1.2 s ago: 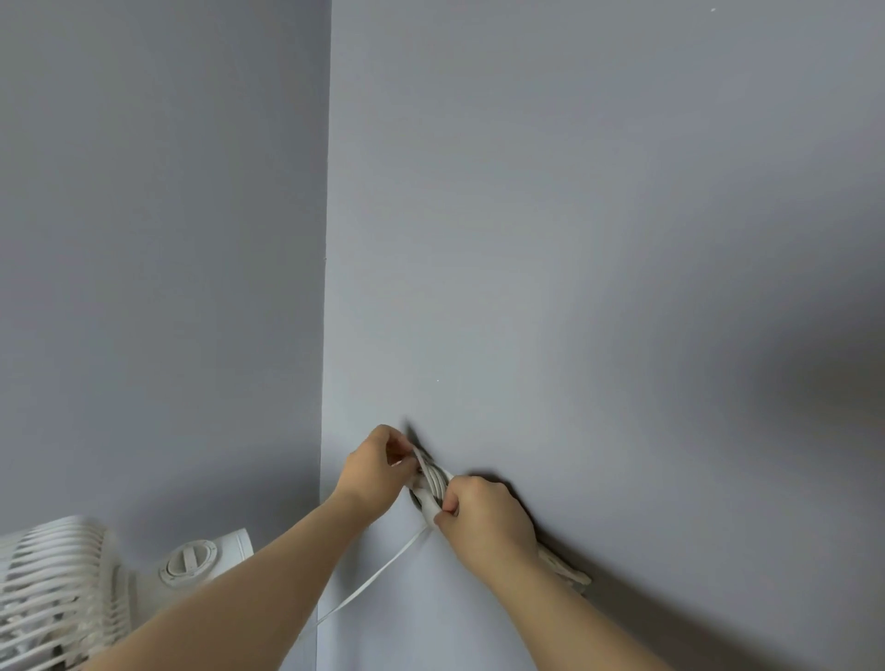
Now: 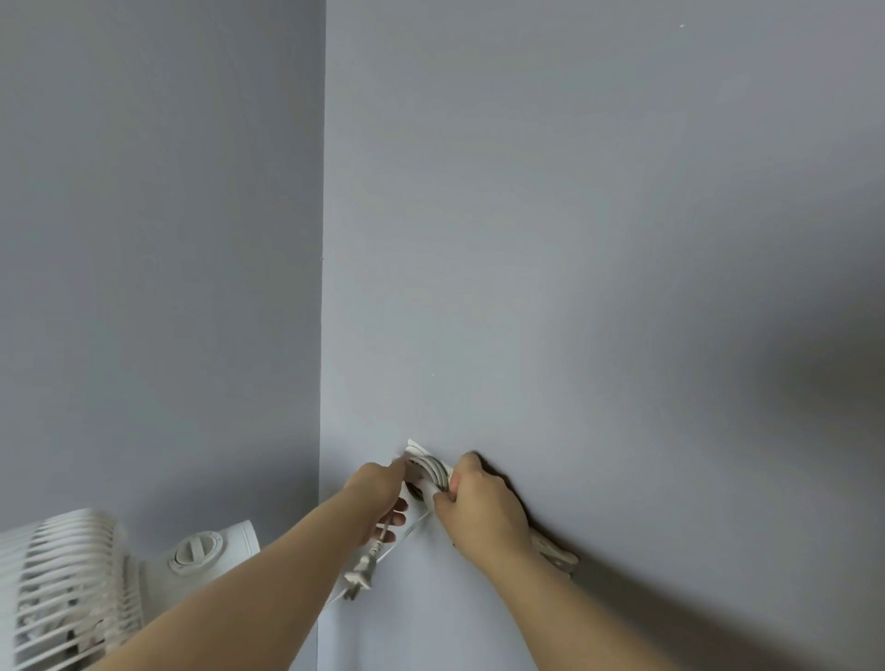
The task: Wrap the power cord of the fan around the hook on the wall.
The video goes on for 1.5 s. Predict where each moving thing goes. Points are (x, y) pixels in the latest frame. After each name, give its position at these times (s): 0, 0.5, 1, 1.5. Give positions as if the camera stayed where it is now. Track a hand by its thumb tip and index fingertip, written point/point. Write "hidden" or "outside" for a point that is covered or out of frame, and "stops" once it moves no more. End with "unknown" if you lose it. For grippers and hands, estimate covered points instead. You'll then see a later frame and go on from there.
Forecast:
white fan power cord with plug: (429, 477) (440, 485) (445, 488) (437, 493)
left hand: (403, 461)/(409, 495) (411, 493)/(434, 503) (416, 495)/(459, 482) (405, 507)/(437, 488)
right hand: (444, 481)/(455, 476) (443, 538)/(446, 511) (474, 522)/(467, 505) (462, 471)/(460, 477)

